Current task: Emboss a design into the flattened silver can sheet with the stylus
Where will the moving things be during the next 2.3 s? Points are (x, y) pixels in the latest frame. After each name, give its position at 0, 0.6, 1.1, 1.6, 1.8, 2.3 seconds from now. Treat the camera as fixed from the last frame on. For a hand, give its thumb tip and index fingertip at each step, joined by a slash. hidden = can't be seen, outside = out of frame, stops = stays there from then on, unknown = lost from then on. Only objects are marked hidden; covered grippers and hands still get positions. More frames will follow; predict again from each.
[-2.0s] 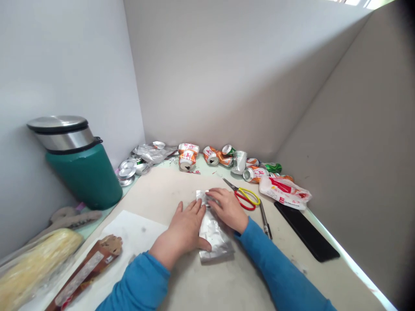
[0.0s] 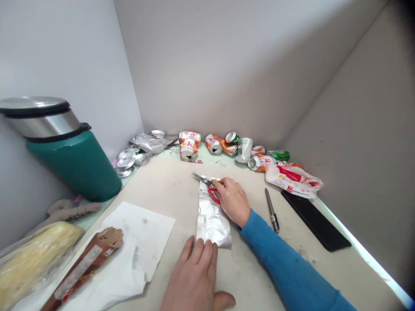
gray metal stylus pen: (272, 210) (272, 210) (271, 208) (270, 206) (274, 202) (268, 192)
left hand: (235, 295)/(216, 244) (240, 291)/(222, 247) (236, 286)/(224, 248) (233, 281)/(223, 248) stops
right hand: (217, 189)/(213, 183) (216, 189)/(213, 182) (250, 178)/(247, 176) (273, 216)/(272, 205) (276, 205)/(269, 193) (272, 190)/(266, 187)

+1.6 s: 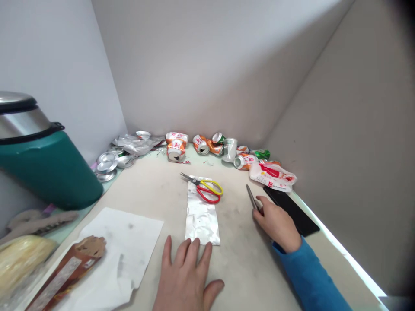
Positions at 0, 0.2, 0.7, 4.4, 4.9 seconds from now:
gray metal stylus pen: (254, 201) (257, 197) (249, 187) (195, 208) (195, 209)
right hand: (257, 210)/(256, 200) (259, 200)/(253, 189) (254, 186)/(249, 183) (199, 203)/(192, 203) (199, 203)/(193, 203)

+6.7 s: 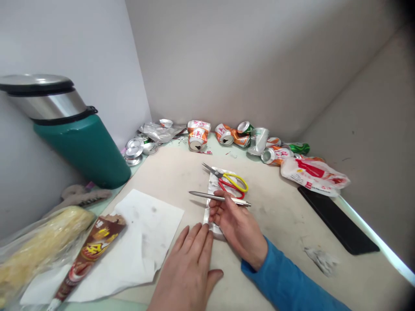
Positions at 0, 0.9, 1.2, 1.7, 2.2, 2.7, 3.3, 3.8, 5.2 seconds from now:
gray metal stylus pen: (220, 199) (277, 194) (267, 202) (281, 208) (258, 200) (244, 209) (265, 196) (262, 200) (246, 211)
left hand: (220, 267)/(214, 235) (225, 266)/(223, 239) (224, 266)/(223, 239) (233, 270)/(225, 236) stops
right hand: (227, 194)/(217, 193) (273, 182)/(267, 187) (251, 192)/(246, 197) (258, 192)/(251, 189) (239, 191)/(231, 199) (222, 204)/(221, 214) (245, 190)/(245, 198) (230, 202)/(232, 206) (218, 216)/(223, 225)

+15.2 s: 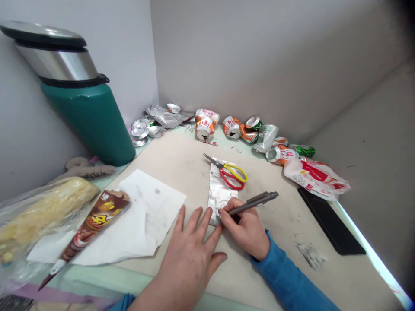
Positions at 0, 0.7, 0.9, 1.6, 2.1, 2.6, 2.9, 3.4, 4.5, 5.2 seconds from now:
gray metal stylus pen: (248, 205) (248, 206) (249, 206) (252, 204) (250, 203) (248, 202) (249, 203) (250, 204) (256, 200) (251, 203)
right hand: (221, 211)/(225, 219) (221, 212)/(226, 220) (221, 212)/(226, 221) (223, 206)/(227, 213) stops

